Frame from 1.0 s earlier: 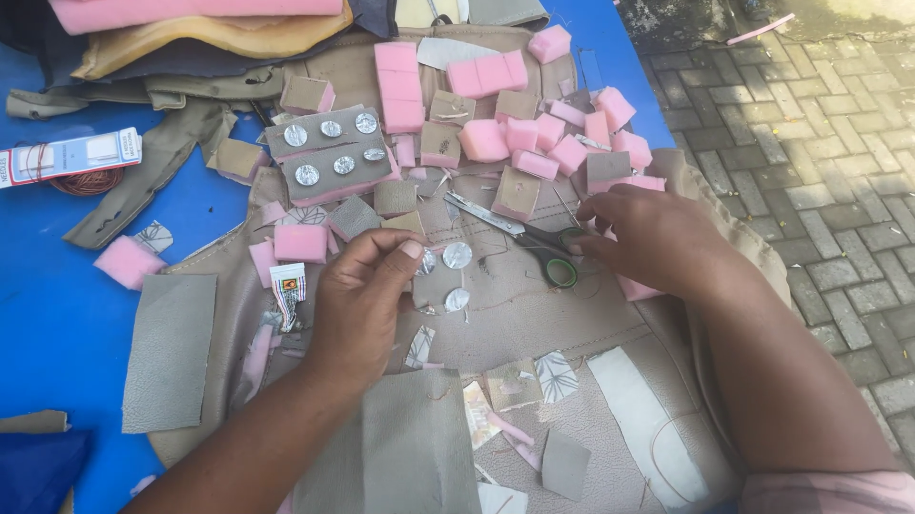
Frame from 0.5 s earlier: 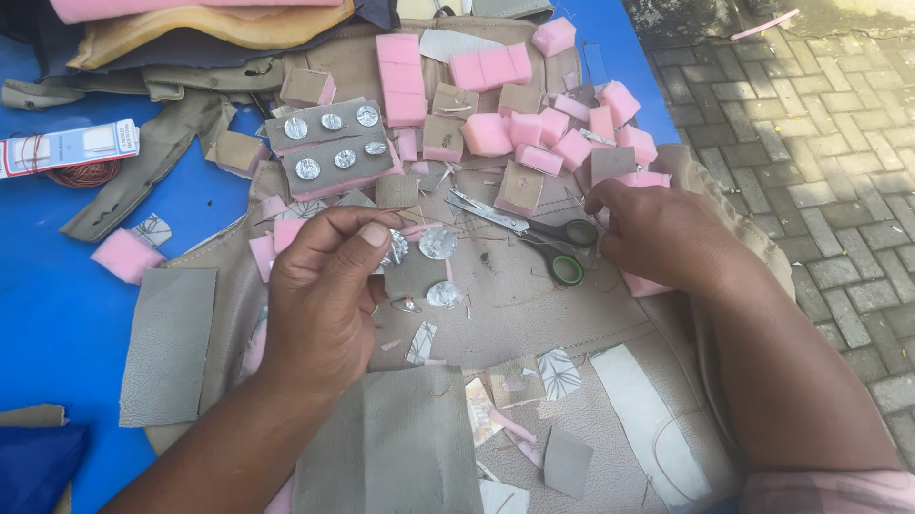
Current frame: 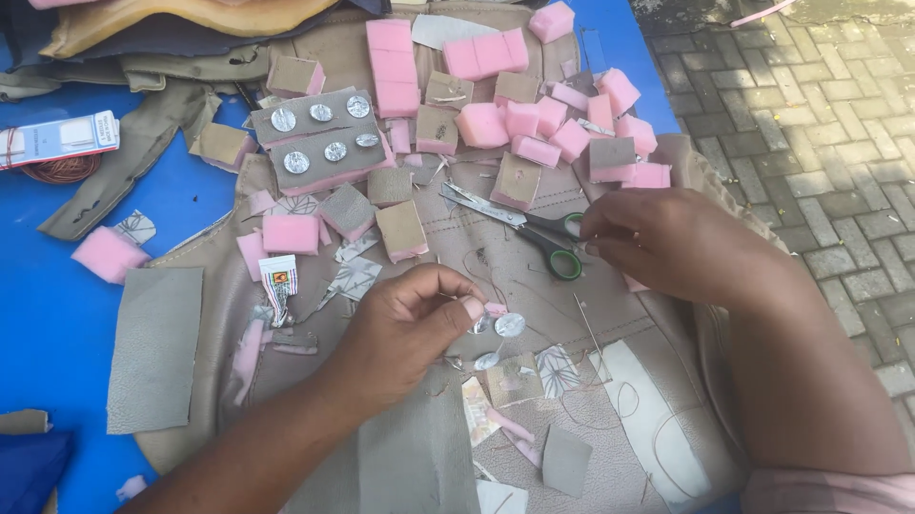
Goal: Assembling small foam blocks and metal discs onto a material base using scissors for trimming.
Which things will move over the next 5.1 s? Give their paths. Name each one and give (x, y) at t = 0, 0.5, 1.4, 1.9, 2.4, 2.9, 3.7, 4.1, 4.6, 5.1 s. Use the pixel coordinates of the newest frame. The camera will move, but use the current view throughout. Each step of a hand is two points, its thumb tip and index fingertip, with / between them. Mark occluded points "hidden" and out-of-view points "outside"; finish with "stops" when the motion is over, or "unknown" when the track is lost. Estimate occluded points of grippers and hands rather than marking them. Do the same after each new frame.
black-handled scissors: (525, 224) (543, 222) (463, 294) (464, 282) (470, 265) (468, 284) (474, 267) (535, 226) (525, 219) (514, 220)
grey-faced pink foam block with metal discs: (486, 333) (406, 230) (400, 219) (392, 209) (412, 203) (423, 209) (474, 225) (475, 279) (482, 279) (470, 267)
left hand: (477, 308)/(484, 304) (389, 220)/(389, 218) (355, 211)/(365, 211) (353, 208)/(358, 213) (388, 220)/(386, 224) (414, 241)/(404, 248) (431, 254)/(439, 274) (438, 273)/(443, 301) (475, 309)/(449, 289) (449, 265)/(451, 252)
right hand: (597, 245)/(593, 247) (589, 252)/(600, 230) (521, 353)/(503, 355) (517, 331)/(498, 340) (529, 313)/(507, 332) (524, 348)/(499, 362) (525, 330)/(522, 353) (582, 314)/(549, 306) (564, 253)/(573, 247) (557, 248)/(554, 237)

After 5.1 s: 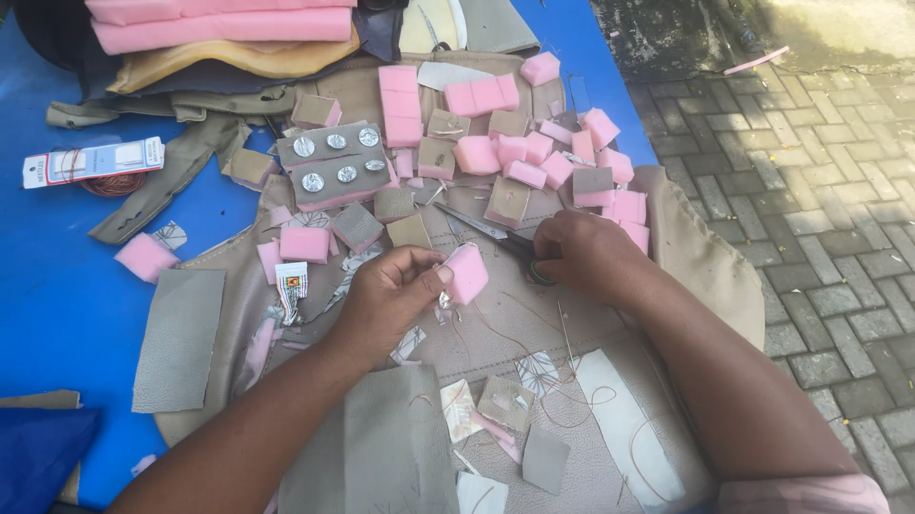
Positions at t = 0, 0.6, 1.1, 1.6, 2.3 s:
grey-faced pink foam block with metal discs: (462, 277) (486, 283) (488, 292) (469, 272) (463, 270)
left hand: (443, 273)/(446, 263) (453, 273)/(465, 278) (466, 299)/(475, 280) (464, 291)/(463, 284) (465, 280)/(453, 287)
right hand: (544, 263)/(542, 254) (495, 309)/(489, 257) (500, 285)/(476, 257) (488, 311)/(488, 272) (476, 304)/(479, 285)

